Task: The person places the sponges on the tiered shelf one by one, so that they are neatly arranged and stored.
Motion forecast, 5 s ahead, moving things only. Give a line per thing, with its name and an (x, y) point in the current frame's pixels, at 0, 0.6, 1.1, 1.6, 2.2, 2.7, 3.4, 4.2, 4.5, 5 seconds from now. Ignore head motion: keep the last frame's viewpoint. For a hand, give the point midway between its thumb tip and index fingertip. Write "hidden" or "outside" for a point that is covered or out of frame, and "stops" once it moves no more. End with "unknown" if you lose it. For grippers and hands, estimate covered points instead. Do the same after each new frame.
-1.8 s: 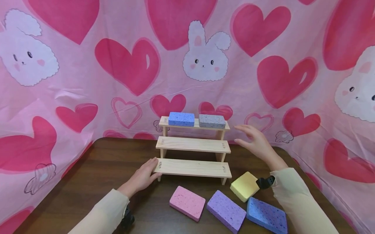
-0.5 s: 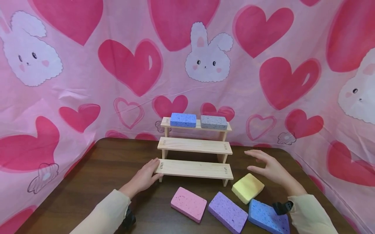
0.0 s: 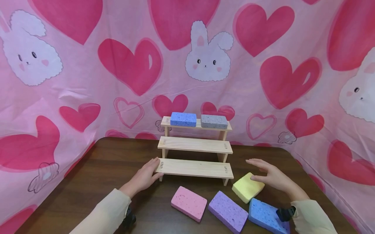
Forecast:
yellow sponge: (248, 187) (248, 187) (247, 188) (247, 188) (246, 188) (250, 184) (253, 176) (251, 160) (250, 156) (248, 152)
right hand: (250, 171) (252, 182) (251, 187) (250, 188) (250, 189) (254, 185) (257, 178) (255, 162) (254, 159) (251, 155)

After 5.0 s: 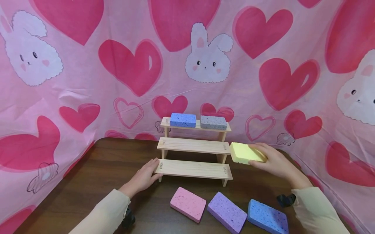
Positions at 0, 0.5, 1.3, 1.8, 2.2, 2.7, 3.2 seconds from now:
yellow sponge: (247, 153) (241, 149) (227, 142) (213, 137) (202, 136) (190, 138) (183, 140)
right hand: (250, 156) (243, 151) (230, 144) (215, 139) (204, 138) (192, 139) (185, 141)

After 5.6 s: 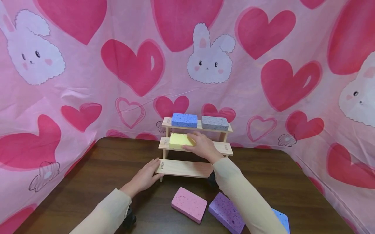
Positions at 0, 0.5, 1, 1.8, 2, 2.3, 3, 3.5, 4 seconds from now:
right hand: (184, 142) (191, 138) (196, 137) (212, 140) (218, 143) (228, 147) (244, 162) (252, 179) (257, 195)

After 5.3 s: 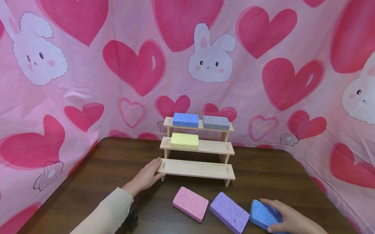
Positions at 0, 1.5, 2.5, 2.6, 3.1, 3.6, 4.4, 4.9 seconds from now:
blue sponge: (269, 217) (267, 210) (262, 192) (261, 190) (258, 184) (253, 176) (244, 163) (237, 155)
right hand: (267, 218) (266, 210) (260, 192) (259, 191) (256, 184) (252, 177) (244, 163) (237, 155)

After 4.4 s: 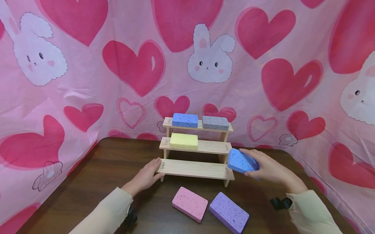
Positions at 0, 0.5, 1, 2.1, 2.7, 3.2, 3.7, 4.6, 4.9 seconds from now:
blue sponge: (243, 162) (236, 154) (229, 149) (215, 144) stops
right hand: (244, 163) (237, 155) (230, 149) (215, 145) (214, 145) (213, 145) (213, 145) (219, 144) (221, 147)

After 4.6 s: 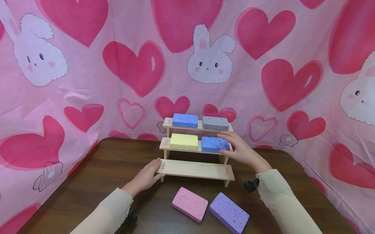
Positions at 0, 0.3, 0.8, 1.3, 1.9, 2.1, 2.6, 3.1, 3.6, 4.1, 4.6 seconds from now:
right hand: (219, 145) (221, 147) (227, 156) (230, 163) (232, 173) (233, 177) (232, 187) (230, 197) (229, 205) (228, 210) (228, 214)

